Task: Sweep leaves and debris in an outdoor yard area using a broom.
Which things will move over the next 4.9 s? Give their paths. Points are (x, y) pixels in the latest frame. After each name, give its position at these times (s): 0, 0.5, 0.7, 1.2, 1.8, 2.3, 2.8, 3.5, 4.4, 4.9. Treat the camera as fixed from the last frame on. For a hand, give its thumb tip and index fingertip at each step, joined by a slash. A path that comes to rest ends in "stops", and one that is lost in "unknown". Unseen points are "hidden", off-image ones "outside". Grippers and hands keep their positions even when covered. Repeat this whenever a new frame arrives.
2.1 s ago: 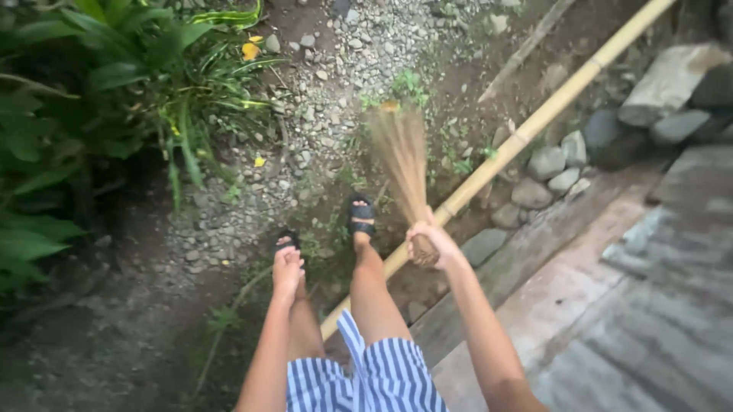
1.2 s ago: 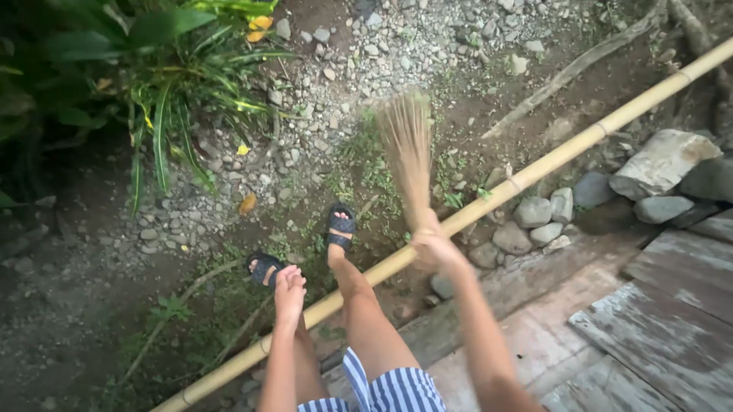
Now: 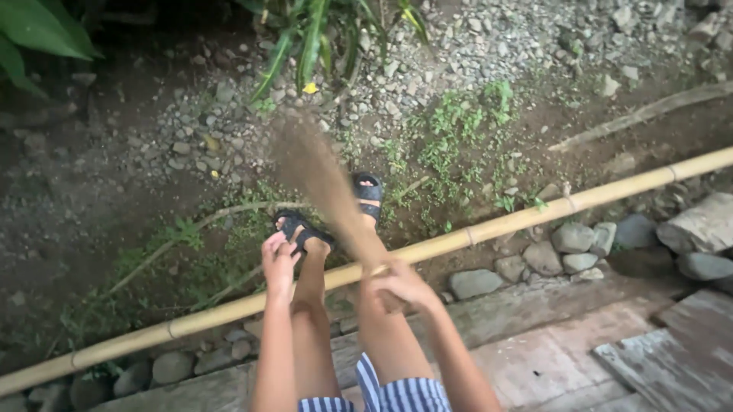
stick broom: (338, 206) (417, 40) (426, 66) (435, 53) (449, 30) (440, 30) (424, 66) (282, 187) (192, 253) (36, 347)
left hand: (287, 243)/(281, 235) (321, 232)/(315, 224) (326, 225)/(321, 217) (317, 237)/(312, 229) (335, 233)/(331, 224) (339, 227)/(334, 217) (341, 226)/(337, 215) (308, 280)/(301, 270) (237, 341)/(233, 335) (228, 353)/(229, 344)
right hand: (369, 285)/(367, 266) (431, 90)/(439, 57) (484, 105)/(464, 71) (482, 98)/(464, 61) (518, 51)/(488, 25) (498, 62)/(477, 34) (470, 129)/(480, 129) (334, 234)/(338, 228) (241, 298)/(246, 296) (98, 344)/(103, 346)

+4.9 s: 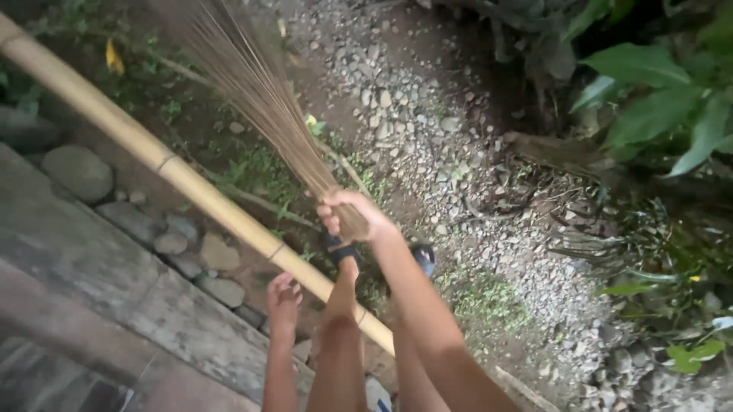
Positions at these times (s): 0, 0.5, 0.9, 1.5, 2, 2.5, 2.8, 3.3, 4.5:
stick broom: (275, 120) (296, 115) (331, 142) (309, 134) (301, 85) outside (92, 59) outside outside
left hand: (287, 284)/(286, 275) (290, 274)/(287, 265) (351, 263)/(339, 260) (366, 269)/(353, 263) (327, 236)/(318, 231) (182, 183)/(172, 179) (126, 189)/(126, 185) (133, 189)/(130, 181) (60, 125)/(59, 115)
right hand: (329, 198)/(311, 195) (314, 145)/(319, 154) (350, 160)/(355, 169) (358, 168)/(360, 172) (369, 137)/(369, 147) outside (151, 84)/(163, 94) outside outside

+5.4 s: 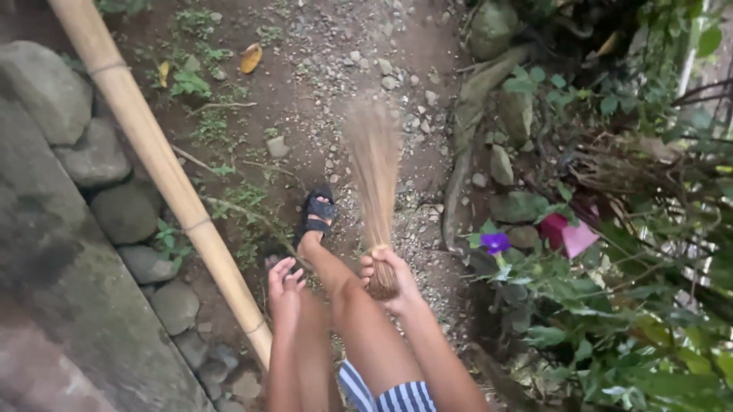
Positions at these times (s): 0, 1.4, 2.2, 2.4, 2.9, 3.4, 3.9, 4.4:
stick broom: (377, 195) outside outside outside outside outside outside outside
left hand: (291, 275)/(288, 260) (130, 175)/(128, 160) (96, 92)/(99, 77) (62, 14)/(67, 2) outside outside outside outside
right hand: (377, 252)/(375, 254) (189, 50)/(193, 57) outside outside outside outside outside outside

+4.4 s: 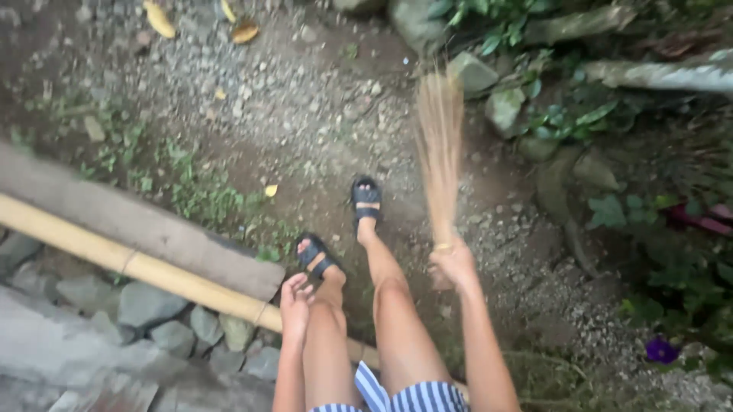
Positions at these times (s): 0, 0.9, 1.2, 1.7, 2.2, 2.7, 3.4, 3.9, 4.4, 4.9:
stick broom: (441, 172) (374, 136) (402, 112) (306, 247) (162, 106) (139, 123) (169, 32) outside outside outside
left hand: (302, 291)/(302, 275) (358, 248)/(356, 235) (340, 261)/(338, 248) (349, 281)/(339, 267) (310, 295)/(301, 282) (186, 259)/(190, 248) (167, 210)/(176, 203) (141, 196)/(145, 189) (158, 157)/(160, 150) (111, 172)/(114, 169)
right hand: (431, 256)/(437, 237) (475, 228)/(468, 184) (410, 183)/(415, 166) (376, 250)/(367, 247) (237, 163)/(211, 128) (139, 132)/(147, 138) (175, 74)/(178, 81) (123, 32)/(134, 45) (74, 73)/(74, 78) outside

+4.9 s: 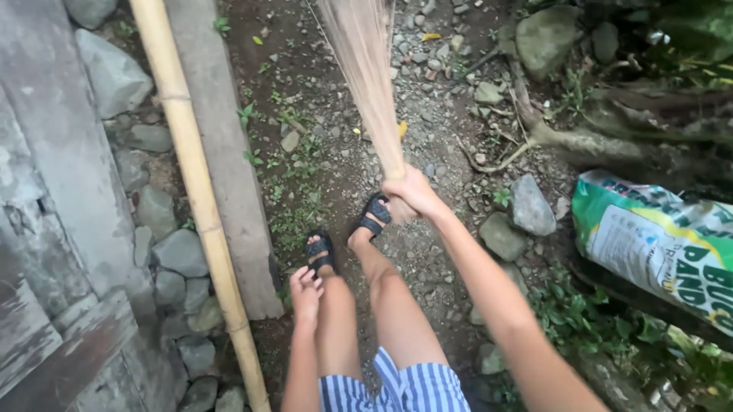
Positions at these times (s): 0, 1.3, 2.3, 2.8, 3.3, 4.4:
stick broom: (374, 97) (316, 45) (332, 9) outside outside outside
left hand: (307, 276)/(306, 267) (282, 141)/(285, 132) (266, 133)/(269, 125) (246, 134)/(247, 127) (287, 117)/(283, 111) outside
right hand: (385, 186)/(386, 175) (320, 160)/(329, 148) (314, 29)/(310, 28) (272, 50)/(278, 72) outside outside

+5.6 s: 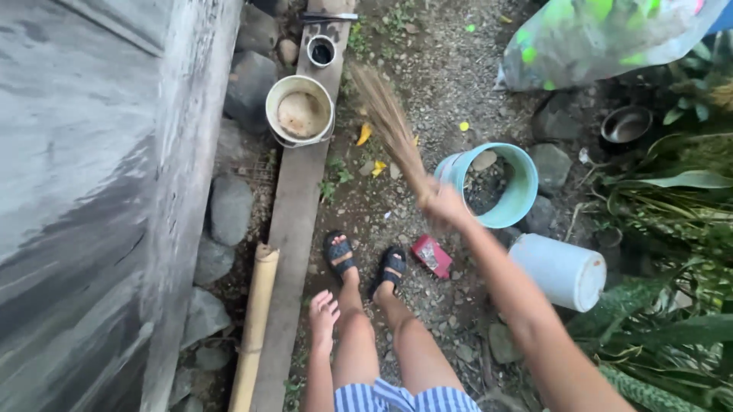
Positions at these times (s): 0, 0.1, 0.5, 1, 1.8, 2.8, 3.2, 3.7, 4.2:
stick broom: (399, 140) (391, 171) (389, 212) (405, 189) (432, 191) (466, 232) (467, 212) (482, 132) (509, 31)
left hand: (326, 303)/(326, 289) (329, 310)/(329, 297) (312, 317)/(313, 302) (322, 302)/(326, 290) (326, 290)/(329, 286) (344, 279)/(348, 273) (360, 260)/(362, 253) (371, 197)/(372, 189) (389, 99)/(391, 97)
right hand: (422, 203)/(419, 196) (419, 246)/(417, 222) (408, 241)/(404, 231) (423, 219)/(423, 221) (430, 204)/(425, 208) (473, 296)/(459, 287) (462, 215)/(456, 217) (464, 163)/(459, 166) (499, 92)/(489, 94)

